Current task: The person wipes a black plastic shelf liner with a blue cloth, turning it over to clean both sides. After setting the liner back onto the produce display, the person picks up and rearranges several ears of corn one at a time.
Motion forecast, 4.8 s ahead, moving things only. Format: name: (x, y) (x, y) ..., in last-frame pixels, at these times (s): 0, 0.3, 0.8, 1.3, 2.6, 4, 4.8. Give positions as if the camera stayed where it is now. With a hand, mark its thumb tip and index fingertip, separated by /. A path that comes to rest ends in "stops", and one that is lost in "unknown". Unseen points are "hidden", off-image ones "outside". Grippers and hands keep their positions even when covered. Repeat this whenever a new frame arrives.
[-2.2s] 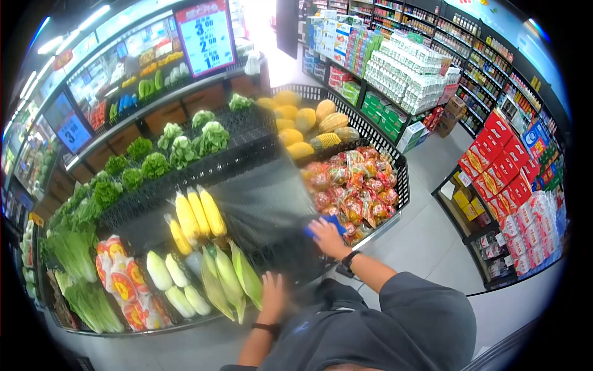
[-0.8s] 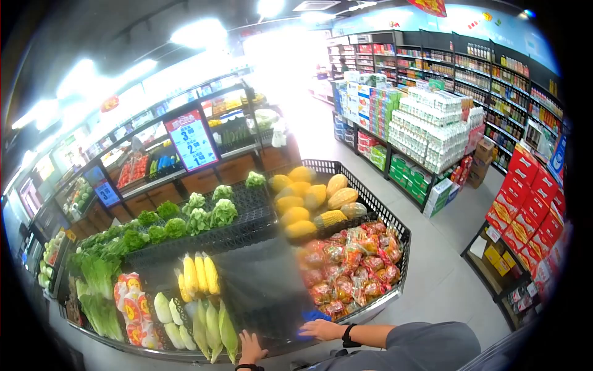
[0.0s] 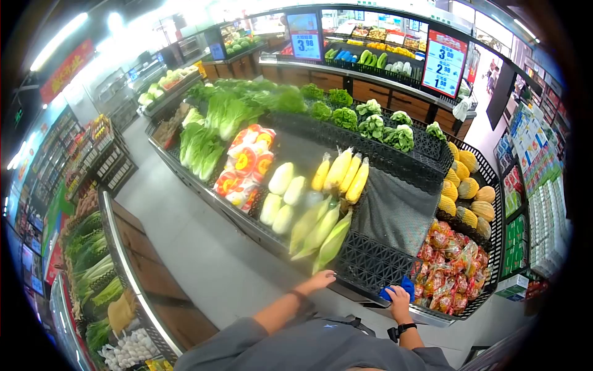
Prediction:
blue cloth: (399, 289) (394, 290) (374, 246) (352, 268) (356, 233) (358, 278) (385, 276)
left hand: (335, 278)/(335, 273) (323, 286)/(324, 283) (332, 290)/(333, 291) (334, 275)/(338, 274) (337, 274)/(339, 273) (338, 270)/(338, 276) (335, 270)/(335, 274)
right hand: (391, 300)/(388, 290) (387, 298)/(388, 285) (374, 255)/(377, 240) (357, 275)/(349, 269) (361, 240)/(357, 234) (359, 287)/(355, 279) (384, 284)/(382, 279)

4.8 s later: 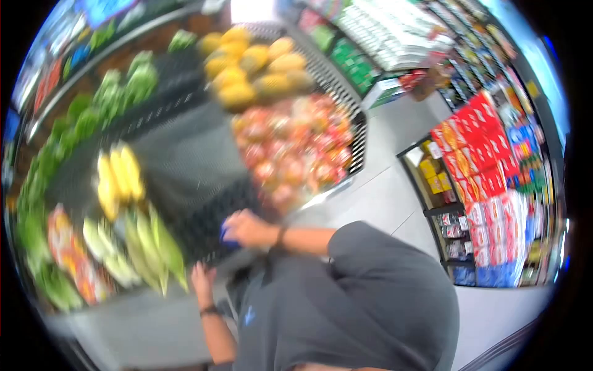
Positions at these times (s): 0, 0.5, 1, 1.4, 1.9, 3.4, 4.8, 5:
blue cloth: (229, 233) (216, 228) (231, 208) (181, 239) (238, 194) (278, 188) (294, 185) (281, 185)
black plastic lattice shelf liner: (221, 227) (221, 227) (221, 227) (221, 227) (221, 227) (224, 226) (220, 212) (196, 195)
left hand: (197, 262)/(203, 263) (197, 264)/(203, 265) (197, 264)/(203, 265) (198, 265)/(205, 266) (203, 263)/(207, 265) (198, 264)/(203, 264) (179, 269)/(183, 268) (173, 262)/(175, 257)
right hand: (237, 240)/(230, 238) (224, 231)/(219, 229) (234, 215)/(227, 212) (184, 241)/(176, 240) (249, 195)/(239, 190) (269, 183)/(269, 185) (285, 187)/(287, 174) (272, 179)/(273, 173)

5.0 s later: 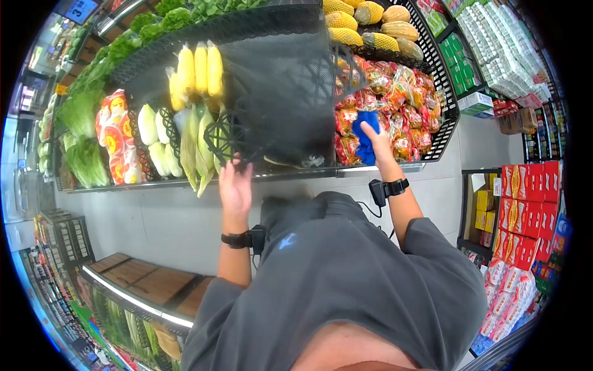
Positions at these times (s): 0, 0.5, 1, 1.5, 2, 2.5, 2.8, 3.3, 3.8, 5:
blue cloth: (366, 135) (338, 143) (345, 133) (329, 135) (352, 170) (379, 157) (369, 136) (326, 123) (322, 129) (274, 149)
black plastic lattice shelf liner: (283, 107) (305, 104) (310, 101) (283, 111) (269, 105) (298, 146) (289, 144) (283, 153) (284, 160) (290, 163)
left hand: (228, 164)/(232, 160) (286, 175)/(286, 157) (295, 190)/(295, 149) (277, 135)/(282, 115) (288, 142)/(279, 109) (228, 152)/(250, 143) (226, 161)/(237, 161) (244, 179)/(246, 175) stops
right hand: (362, 125)/(362, 121) (349, 114)/(330, 107) (341, 107)/(337, 98) (315, 117)/(312, 105) (354, 135)/(331, 141) (366, 140)/(355, 140) (357, 114)/(352, 113) (327, 136)/(324, 113) (325, 138)/(316, 127) (279, 153)/(270, 142)

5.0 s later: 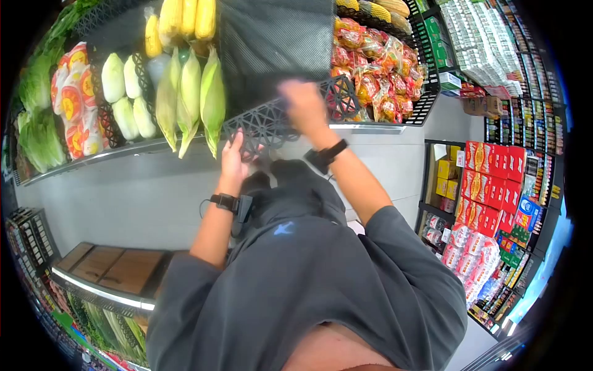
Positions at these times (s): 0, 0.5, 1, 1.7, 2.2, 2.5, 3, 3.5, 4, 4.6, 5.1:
blue cloth: (287, 96) (225, 121) (231, 117) (292, 95) (282, 105) (253, 143) (266, 140) (238, 153) (290, 116) (333, 100) (347, 98)
left hand: (239, 134)/(243, 131) (235, 129)/(240, 124) (224, 129)/(241, 122) (224, 126)/(236, 116) (225, 131)/(239, 120) (226, 134)/(238, 123) (226, 130)/(238, 121) (222, 125)/(236, 115) (238, 125)/(243, 119) stops
right hand: (292, 101)/(284, 87) (234, 130)/(222, 115) (238, 124)/(225, 112) (295, 103)/(296, 86) (283, 116)/(280, 102) (262, 152)/(252, 141) (275, 145)/(268, 137) (246, 159)/(237, 148) (290, 123)/(288, 110) (332, 106)/(336, 95) (349, 99)/(353, 89)

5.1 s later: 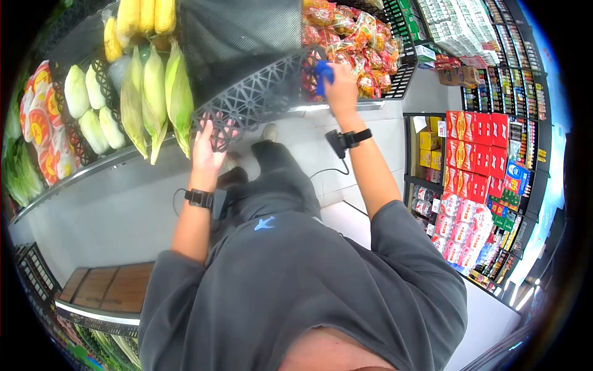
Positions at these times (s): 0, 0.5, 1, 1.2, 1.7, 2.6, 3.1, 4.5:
blue cloth: (323, 76) (261, 108) (256, 93) (221, 123) (324, 76) (354, 120) (377, 132) (297, 166)
black plastic lattice shelf liner: (262, 95) (267, 96) (266, 99) (270, 99) (265, 106) (269, 109) (285, 81) (294, 82)
left hand: (207, 122)/(212, 113) (209, 124)/(212, 116) (213, 127)/(214, 118) (210, 128)/(212, 120) (214, 130)/(216, 122) (217, 126)/(221, 117) (280, 154)/(297, 143) (225, 122)/(227, 96)
right hand: (326, 76)/(330, 66) (267, 116)/(264, 103) (260, 97)/(259, 89) (229, 126)/(226, 119) (325, 71)/(331, 61) (358, 106)/(364, 98) (389, 116)/(394, 101) (296, 143)/(292, 117)

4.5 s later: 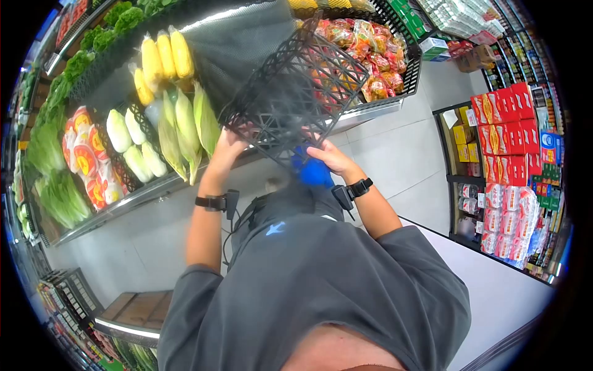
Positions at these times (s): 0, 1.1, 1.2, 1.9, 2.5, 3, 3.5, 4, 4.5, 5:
blue cloth: (313, 170) (337, 183) (339, 182) (331, 158) (339, 152) (308, 128) (264, 158) (257, 167) (264, 152) (279, 116)
black plastic lattice shelf liner: (295, 97) (274, 101) (275, 99) (285, 119) (288, 125) (287, 129) (289, 121) stops
left hand: (243, 140)/(243, 119) (229, 94)/(230, 94) (230, 93)/(231, 94) (231, 128)/(234, 127) (269, 160)/(273, 159) (281, 169)/(279, 164) (289, 170)/(285, 165) stops
right hand: (308, 149)/(302, 129) (333, 168)/(331, 163) (334, 168)/(333, 163) (334, 132)/(328, 138) (332, 133)/(332, 138) (311, 126)/(301, 108) (278, 164)/(264, 162) (265, 165)/(257, 165) (271, 154)/(261, 147) (286, 122)/(276, 115)

